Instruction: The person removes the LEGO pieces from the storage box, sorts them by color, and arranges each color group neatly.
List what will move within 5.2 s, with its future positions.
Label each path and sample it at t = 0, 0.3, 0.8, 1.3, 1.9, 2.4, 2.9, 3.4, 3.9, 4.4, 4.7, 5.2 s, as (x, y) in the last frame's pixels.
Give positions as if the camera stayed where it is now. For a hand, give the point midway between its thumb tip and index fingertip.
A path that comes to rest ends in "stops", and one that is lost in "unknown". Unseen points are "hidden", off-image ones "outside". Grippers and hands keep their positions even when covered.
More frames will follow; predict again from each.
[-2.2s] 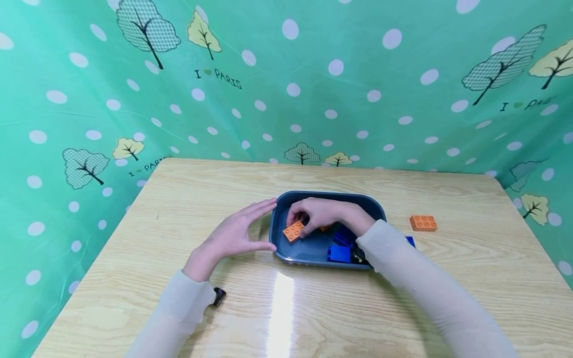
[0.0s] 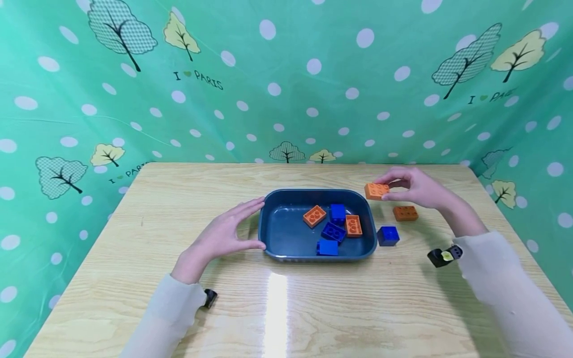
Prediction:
orange LEGO brick: (377, 191) (379, 196) (379, 203) (379, 206) stops
right hand: (377, 192) (379, 197) (377, 204) (376, 208) (376, 211) (377, 208) (376, 194) (363, 183) (339, 180) (305, 192) (296, 206) (296, 222)

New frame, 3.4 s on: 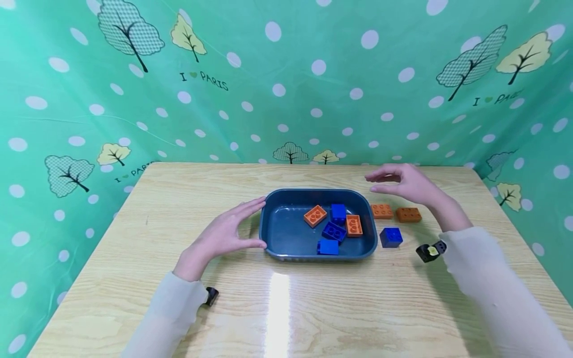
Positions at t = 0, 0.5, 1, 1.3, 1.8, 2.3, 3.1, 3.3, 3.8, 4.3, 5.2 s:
orange LEGO brick: (315, 216) (315, 216) (315, 216) (315, 216) (311, 216) (310, 216) (304, 201) (312, 193) (342, 180) (379, 175) (424, 192)
right hand: (366, 184) (343, 180) (308, 192) (300, 207) (299, 223) (299, 223) (299, 194) (309, 187) (343, 174) (386, 170) (431, 190)

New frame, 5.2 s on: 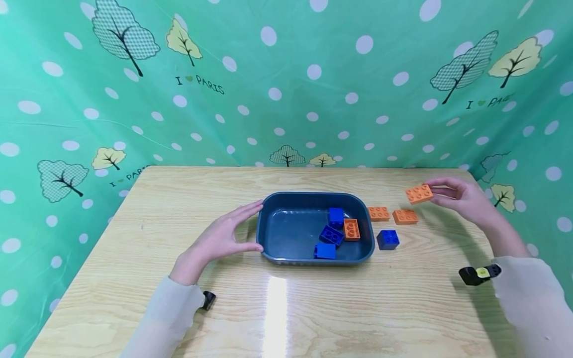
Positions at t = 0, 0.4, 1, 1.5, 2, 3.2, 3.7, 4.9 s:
orange LEGO brick: (419, 194) (423, 200) (429, 213) stops
right hand: (427, 192) (431, 198) (437, 211) (434, 214) (438, 207) (399, 195) (365, 210) (340, 229)

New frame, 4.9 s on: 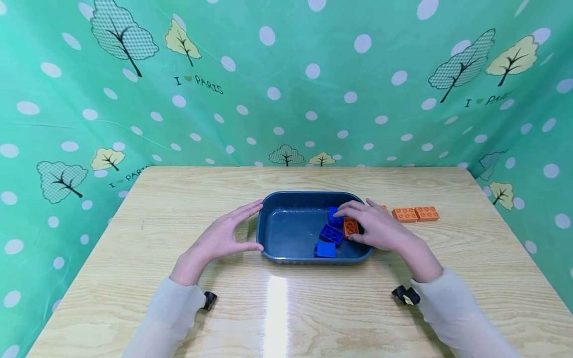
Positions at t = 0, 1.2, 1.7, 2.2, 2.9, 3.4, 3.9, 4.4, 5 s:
orange LEGO brick: (351, 228) (340, 222) (304, 220) (307, 219) (393, 186) (449, 190) (452, 209) stops
right hand: (339, 228) (330, 223) (297, 220) (302, 219) (393, 187) (453, 188) (456, 209) stops

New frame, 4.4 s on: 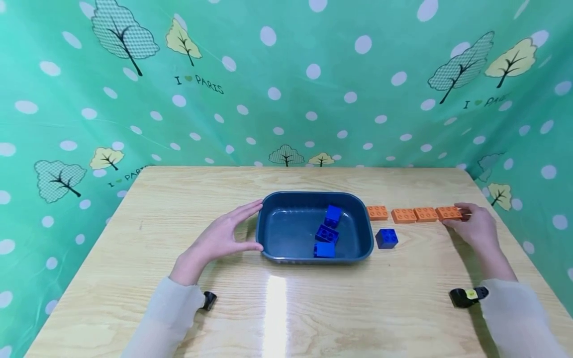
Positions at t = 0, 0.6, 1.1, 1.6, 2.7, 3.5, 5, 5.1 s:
right hand: (453, 213) (457, 212) (460, 208) (457, 204) (427, 201) (385, 206) (322, 244) (322, 245)

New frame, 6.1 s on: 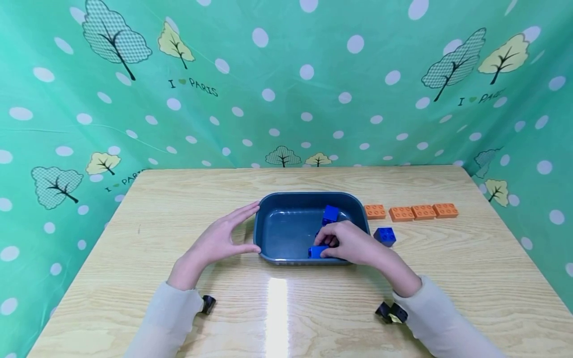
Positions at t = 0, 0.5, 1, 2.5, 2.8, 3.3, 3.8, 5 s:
blue square LEGO brick: (319, 252) (319, 253) (319, 252) (382, 217) (401, 219) (407, 227) (406, 231) (406, 234)
right hand: (316, 254) (319, 254) (319, 253) (385, 216) (406, 217) (414, 226) (411, 232) (411, 233)

